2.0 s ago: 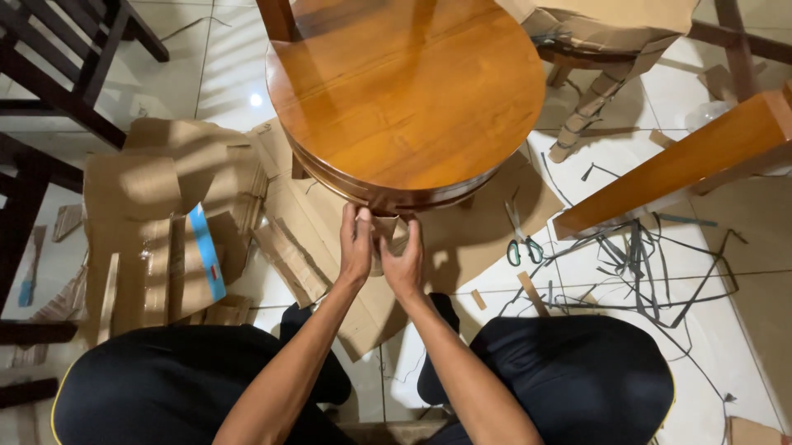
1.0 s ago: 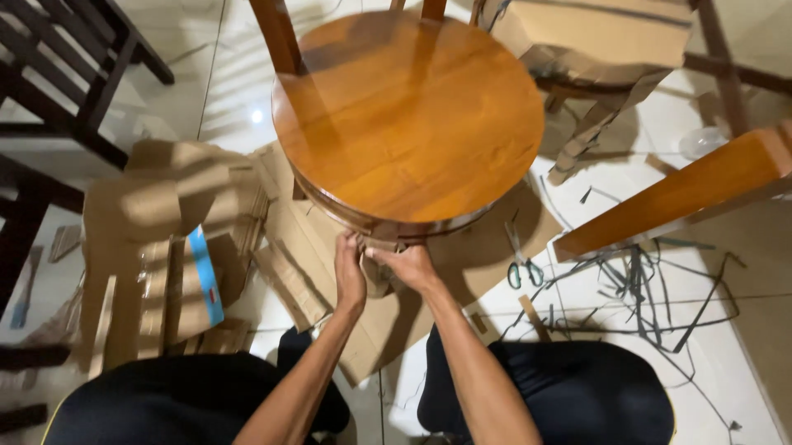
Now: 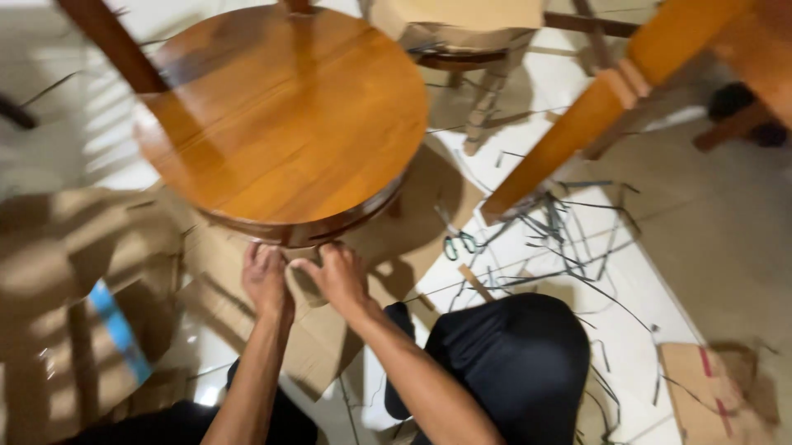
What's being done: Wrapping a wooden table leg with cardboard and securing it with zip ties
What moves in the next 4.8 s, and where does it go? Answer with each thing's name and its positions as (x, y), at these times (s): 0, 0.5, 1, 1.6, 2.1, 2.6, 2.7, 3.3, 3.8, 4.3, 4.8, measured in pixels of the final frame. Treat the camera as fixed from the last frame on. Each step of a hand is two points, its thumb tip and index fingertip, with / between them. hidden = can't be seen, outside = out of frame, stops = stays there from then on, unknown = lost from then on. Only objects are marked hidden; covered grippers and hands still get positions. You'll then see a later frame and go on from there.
black plastic tie strip: hidden (287, 247) (285, 267) (296, 276) (283, 267) (287, 285) (295, 273) (311, 281) (321, 280) (310, 258) (309, 253)
left hand: (278, 254)/(255, 240) (279, 254)/(257, 247) (273, 274)/(258, 270) (296, 288)/(288, 285) (308, 299)/(305, 294) (306, 297)/(299, 291) (299, 292)/(287, 279) (297, 259)/(296, 282) (295, 263)/(305, 266) (265, 264)/(270, 266) (265, 252)/(267, 258)
right hand: (298, 264)/(320, 260) (318, 261)/(318, 257) (304, 265)/(302, 264) (305, 269)/(301, 266) (301, 266)/(296, 262) (310, 280)/(291, 275) (317, 279)/(292, 275) (310, 268)/(299, 271) (311, 269)/(301, 267) (355, 231)/(351, 237) (364, 231)/(375, 230)

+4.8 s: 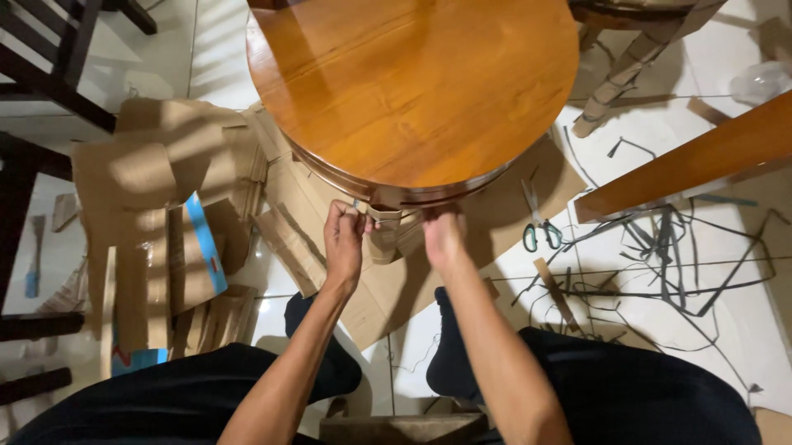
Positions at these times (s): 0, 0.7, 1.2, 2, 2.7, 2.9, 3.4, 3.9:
black plastic tie strip: (391, 218) (388, 218) (386, 224) (388, 228) (388, 218) (386, 231) stops
left hand: (355, 211)/(355, 217) (358, 212)/(367, 216) (350, 202)/(350, 205) (343, 204)/(344, 209) (377, 219)/(384, 211) (371, 221)/(376, 215) (381, 227)/(376, 228) (380, 224)/(378, 234)
right hand: (449, 205)/(459, 206) (422, 214)/(412, 215) (409, 229)/(407, 221) (399, 224)/(392, 227) (394, 229)/(385, 232) (391, 228)/(385, 226) (390, 236)/(387, 234) (388, 226)/(389, 229)

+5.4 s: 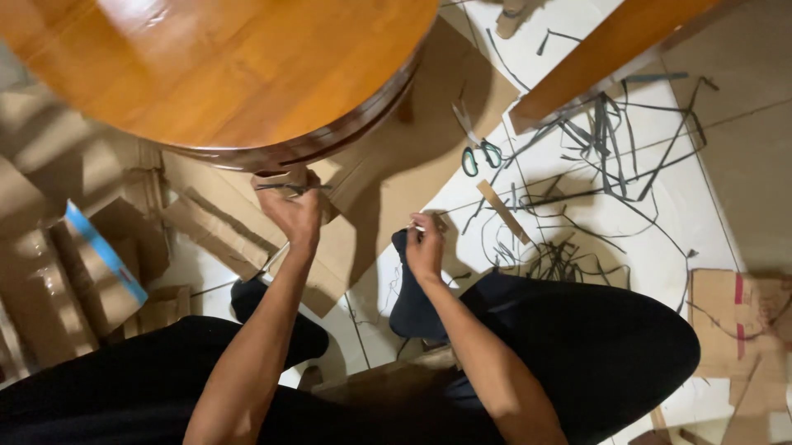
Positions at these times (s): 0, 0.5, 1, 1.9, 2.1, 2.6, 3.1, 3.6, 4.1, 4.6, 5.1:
brown cardboard sleeve: (295, 192) (312, 191) (315, 193) (276, 183) (270, 181) (282, 192) (284, 204) stops
black plastic tie strip: hidden hidden (499, 242) (336, 190) (335, 184) (324, 189) (287, 191) (301, 217) (296, 220) (295, 219) (293, 228)
left hand: (312, 176)/(276, 163) (313, 175)/(279, 165) (311, 180)/(284, 172) (313, 183)/(277, 171) (315, 187)/(277, 166) (264, 155)/(270, 149) (238, 188)/(262, 180) (234, 214)/(266, 217) (253, 226)/(282, 231) (266, 241)/(289, 233) (283, 246)/(297, 242)
right hand: (412, 227)/(411, 216) (492, 231)/(497, 230) (487, 233)/(491, 229) (327, 197)/(325, 189) (322, 199)/(321, 186) (300, 204)/(308, 182) (319, 200)/(328, 194) (320, 226)/(318, 223) (316, 222)/(315, 223) (314, 216)/(316, 211) (314, 220)/(306, 220)

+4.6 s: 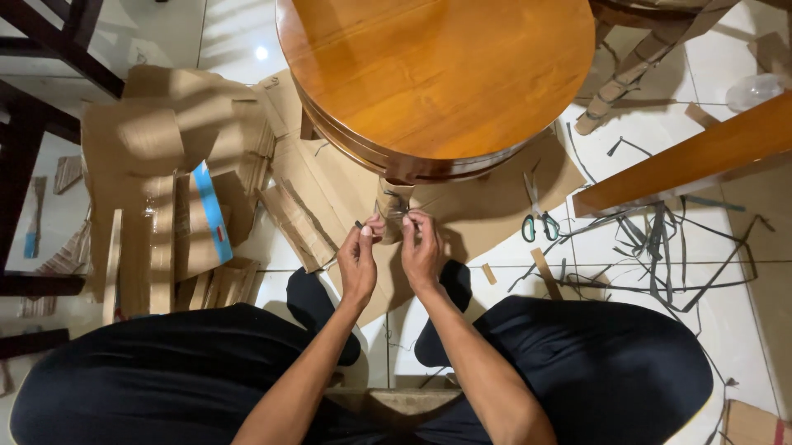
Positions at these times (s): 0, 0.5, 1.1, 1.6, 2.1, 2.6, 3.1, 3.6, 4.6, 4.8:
left hand: (366, 226)/(384, 227) (381, 234)/(392, 235) (416, 232)/(415, 228) (411, 231)/(411, 225) (387, 222)/(390, 217) (385, 220)/(391, 215) (402, 212)/(388, 211) (395, 220)/(391, 216) (390, 200)/(391, 204) (385, 201)/(387, 204)
right hand: (405, 219)/(407, 216) (407, 223)/(400, 220) (399, 224)/(390, 213) (396, 226)/(387, 212) (399, 218)/(388, 213) (404, 216)/(397, 212) (405, 216)/(399, 213) (404, 215)/(401, 214) (413, 205)/(412, 206) (416, 207)/(415, 208)

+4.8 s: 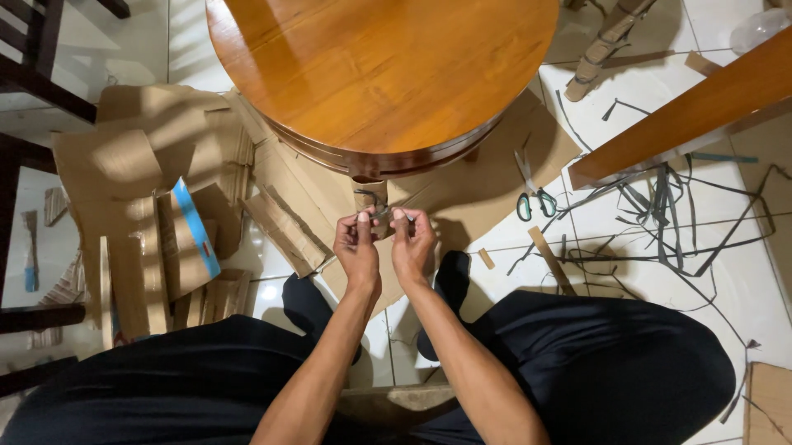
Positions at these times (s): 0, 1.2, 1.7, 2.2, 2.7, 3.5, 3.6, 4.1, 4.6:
left hand: (363, 213)/(365, 216) (380, 211)/(377, 211) stops
right hand: (399, 214)/(397, 215) (404, 192)/(405, 193) (401, 207)/(400, 208) (385, 223)/(390, 216) (389, 215)/(389, 209) (388, 207)/(392, 205) (389, 206)/(391, 204) (387, 208)/(386, 206) (388, 214)/(380, 206)

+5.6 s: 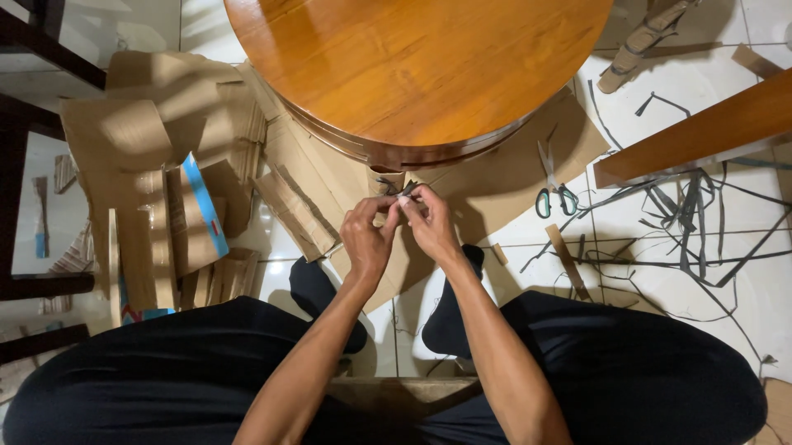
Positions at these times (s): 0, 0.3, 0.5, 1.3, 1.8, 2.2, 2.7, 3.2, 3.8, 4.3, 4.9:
black plastic tie strip: (406, 192) (404, 192) (405, 193) (403, 200) (400, 208) (406, 199) stops
long black plastic tie strip: hidden hidden hidden hidden hidden hidden (671, 328) (671, 328) (671, 328) (692, 336) outside
left hand: (397, 203)/(396, 201) (398, 202)/(397, 203) (396, 202)/(393, 203) (405, 201)/(409, 201) (397, 201)/(397, 203) (438, 251)/(436, 251) (483, 269)/(482, 268) (514, 278)/(524, 277) (504, 268)/(506, 265) (499, 263)/(503, 261) (438, 260)/(443, 256)
right hand: (405, 203)/(401, 198) (410, 197)/(411, 198) (415, 195)/(414, 194) (416, 218)/(411, 214) (413, 225)/(409, 223) (494, 238)/(498, 228) (520, 271)/(529, 264) outside/(737, 435) (648, 384)/(645, 379) (709, 370)/(714, 362) outside

